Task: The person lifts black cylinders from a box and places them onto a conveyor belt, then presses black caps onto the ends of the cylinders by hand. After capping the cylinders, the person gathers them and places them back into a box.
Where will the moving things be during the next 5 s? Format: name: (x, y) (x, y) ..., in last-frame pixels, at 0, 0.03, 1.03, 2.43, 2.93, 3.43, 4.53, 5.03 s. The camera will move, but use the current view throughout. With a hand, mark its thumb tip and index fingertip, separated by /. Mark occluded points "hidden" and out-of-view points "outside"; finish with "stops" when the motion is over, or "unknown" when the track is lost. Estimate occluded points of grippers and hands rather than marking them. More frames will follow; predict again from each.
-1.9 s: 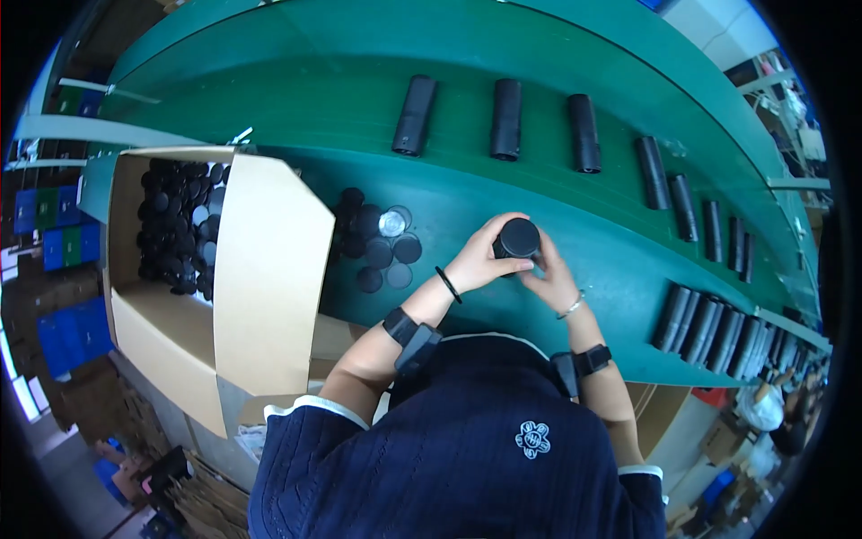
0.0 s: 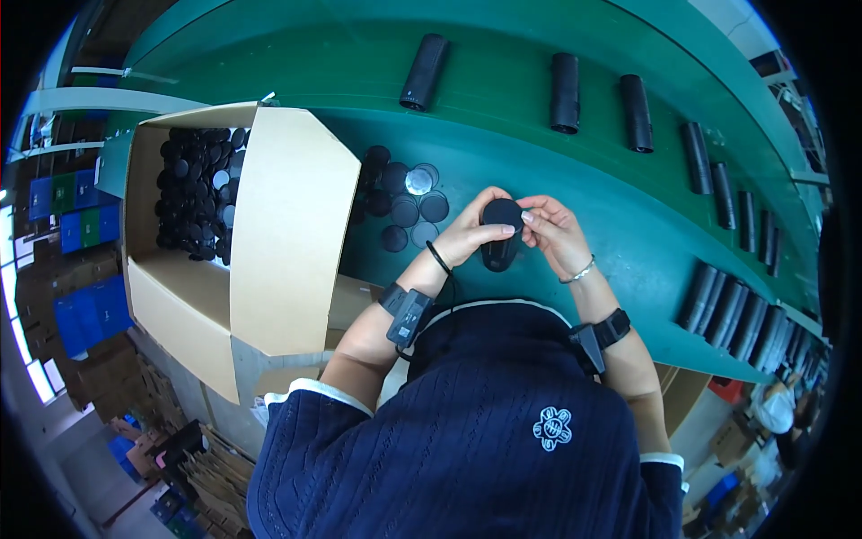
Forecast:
black cylinder: (424, 73) (424, 73) (424, 73) (424, 73) (570, 65) (487, 57) hidden hidden
black cylinder: (501, 232) (500, 231) (521, 195) (449, 42) (478, 52) (478, 52) hidden hidden
left hand: (505, 216)/(515, 205) (508, 221)/(514, 206) (538, 223)/(537, 176) (450, 84)/(423, 58) (515, 98)/(485, 66) (425, 65)/(408, 62) (655, 419)/(650, 418) (592, 400)/(588, 398)
right hand: (528, 214)/(522, 205) (526, 214)/(520, 205) (513, 237)/(541, 198) (582, 312)/(604, 291) (579, 310)/(601, 290) (619, 351)/(625, 341) (576, 455)/(572, 447) (558, 413)/(554, 416)

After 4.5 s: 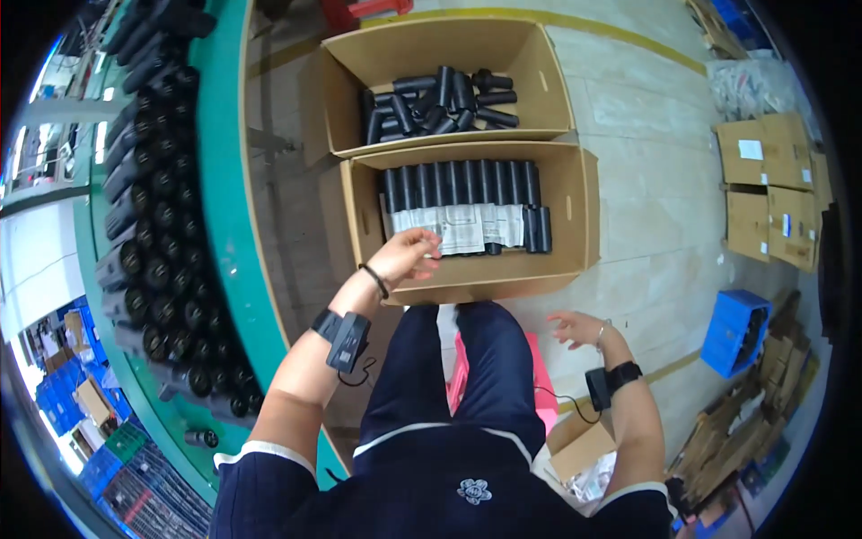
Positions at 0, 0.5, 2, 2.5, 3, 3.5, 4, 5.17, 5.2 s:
black cylinder: hidden hidden hidden (534, 216) (534, 219) (497, 205) (452, 220) (260, 501) (254, 502)
left hand: (434, 242)/(441, 241) (495, 233)/(496, 236) (456, 181)/(426, 174) (462, 182)/(433, 171) (457, 183)/(443, 168) (506, 226)/(496, 207) (466, 242)/(452, 220) (331, 442)/(276, 401) (323, 443)/(269, 407)
right hand: (550, 333)/(547, 320) (541, 240)/(549, 233) (518, 178)/(537, 173) (484, 186)/(499, 173) (530, 228)/(544, 223) (511, 220)/(505, 206) (469, 233)/(457, 215) (312, 412)/(293, 382) (308, 414)/(286, 385)

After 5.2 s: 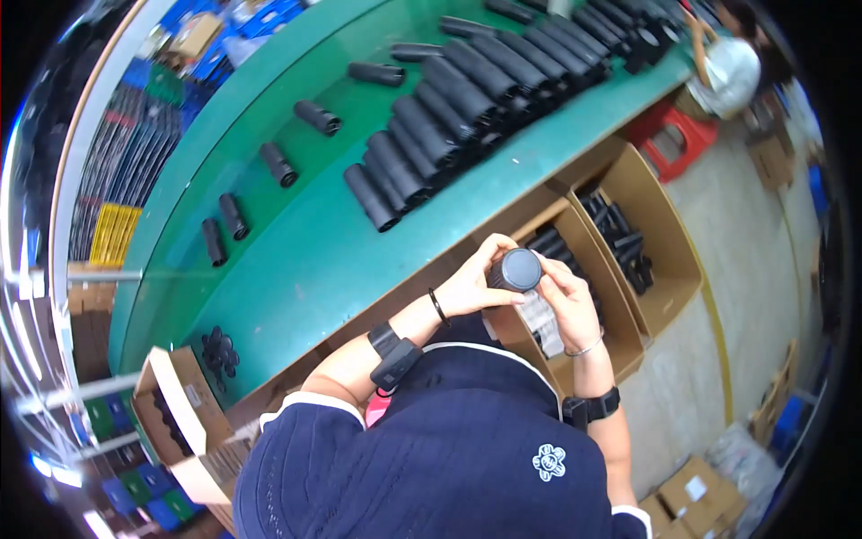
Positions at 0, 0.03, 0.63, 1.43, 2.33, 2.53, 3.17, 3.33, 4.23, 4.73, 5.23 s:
black cylinder: (516, 271) (504, 265) (368, 223) (490, 25) hidden hidden hidden hidden hidden hidden hidden
left hand: (522, 298)/(519, 247) (515, 293)/(512, 243) (415, 226)/(400, 194) (368, 195)/(351, 198) (449, 241)/(453, 238) (530, 274)/(533, 277) (555, 263)/(550, 259) (559, 270)/(557, 257) (573, 276)/(560, 259) (576, 277)/(569, 277) (580, 278)/(570, 283)
right hand: (542, 277)/(535, 254) (536, 274)/(531, 249) (427, 261)/(421, 223) (529, 70)/(551, 41) (579, 341)/(579, 342) (558, 364)/(556, 364) (578, 337)/(581, 340) (583, 336)/(590, 341) (589, 323)/(585, 322) (592, 329)/(586, 325) (595, 330)/(586, 321)

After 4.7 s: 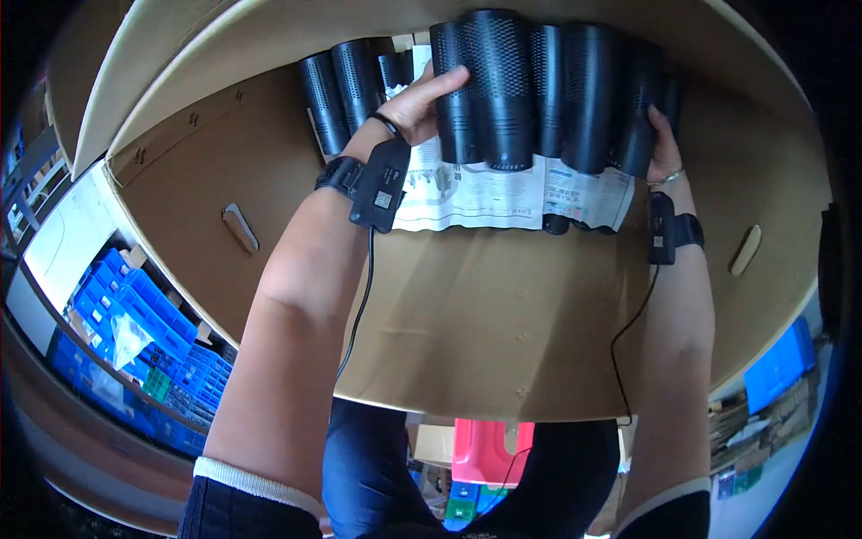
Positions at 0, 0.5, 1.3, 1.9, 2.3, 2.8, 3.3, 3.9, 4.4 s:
bunch of black cylinders: (543, 97) (550, 104) (535, 172) outside outside outside (277, 531) (279, 521) (278, 501)
black cylinder: (454, 94) (472, 98) (451, 171) outside outside outside (298, 538) (307, 522) outside
black cylinder: (638, 115) (628, 108) (627, 172) outside hidden outside (246, 524) (241, 510) (237, 491)
left hand: (460, 67)/(465, 66) (470, 59)/(483, 74) (437, 156)/(474, 145) outside outside outside (291, 521)/(289, 512) (297, 516)/(306, 498) (314, 535)/(299, 525)
right hand: (648, 108)/(625, 102) (656, 109)/(617, 101) (644, 181)/(603, 162) outside unknown

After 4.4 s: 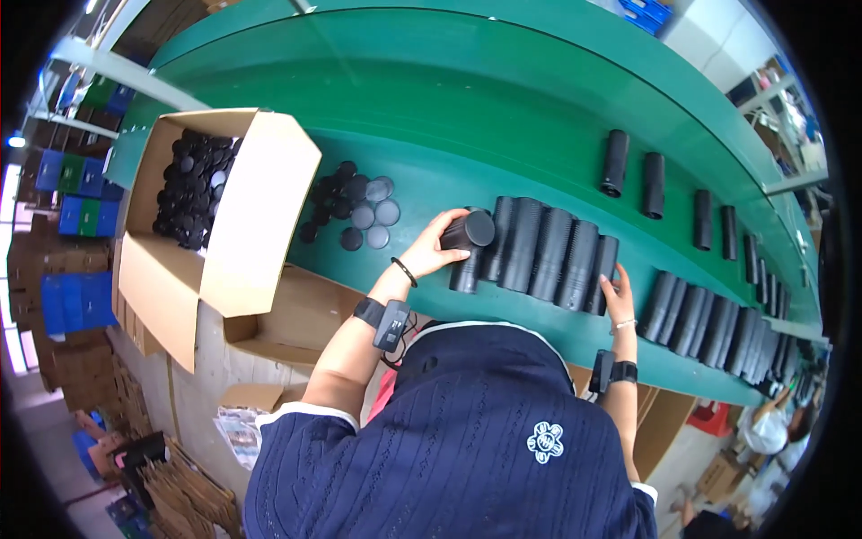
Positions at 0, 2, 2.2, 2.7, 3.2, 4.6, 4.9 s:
black cylinder: (466, 232) (430, 214) stops
black cylinder: (601, 275) (607, 273) (608, 272) (522, 223) (491, 235) (483, 236) (484, 234)
left hand: (468, 257)/(468, 212) (442, 187)/(421, 189) (451, 196)/(416, 187) (537, 255)/(532, 196) (517, 270)/(517, 218) (497, 264)/(491, 210) (496, 260)/(489, 209)
right hand: (601, 278)/(618, 262) (601, 263)/(626, 254) (599, 267)/(628, 251) (523, 267)/(546, 210) (532, 250)/(521, 222) (513, 245)/(499, 210) (504, 250)/(501, 207)

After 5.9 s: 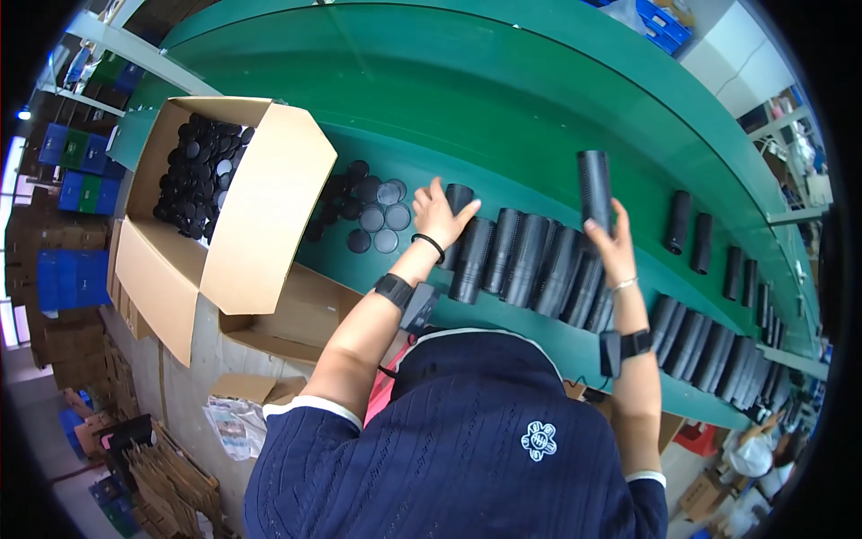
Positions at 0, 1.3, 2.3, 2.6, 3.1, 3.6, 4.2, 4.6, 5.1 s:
black cylinder: (454, 222) (443, 232) (437, 232) (431, 230) (433, 236) (434, 230) (437, 227) (441, 224) (451, 236)
left hand: (473, 206)/(433, 170) (455, 239)/(449, 209) (452, 254)/(443, 206) (437, 239)/(434, 208) (447, 255)/(433, 211) (442, 245)/(430, 204) (452, 244)/(436, 202) (456, 238)/(442, 200) (479, 252)/(467, 213)
right hand: (590, 223)/(609, 200) (471, 238)/(467, 213) (460, 231)/(450, 209) (448, 232)/(440, 206) (440, 255)/(439, 204) (440, 248)/(439, 202) (443, 244)/(442, 199) (446, 238)/(445, 198) (476, 242)/(473, 212)

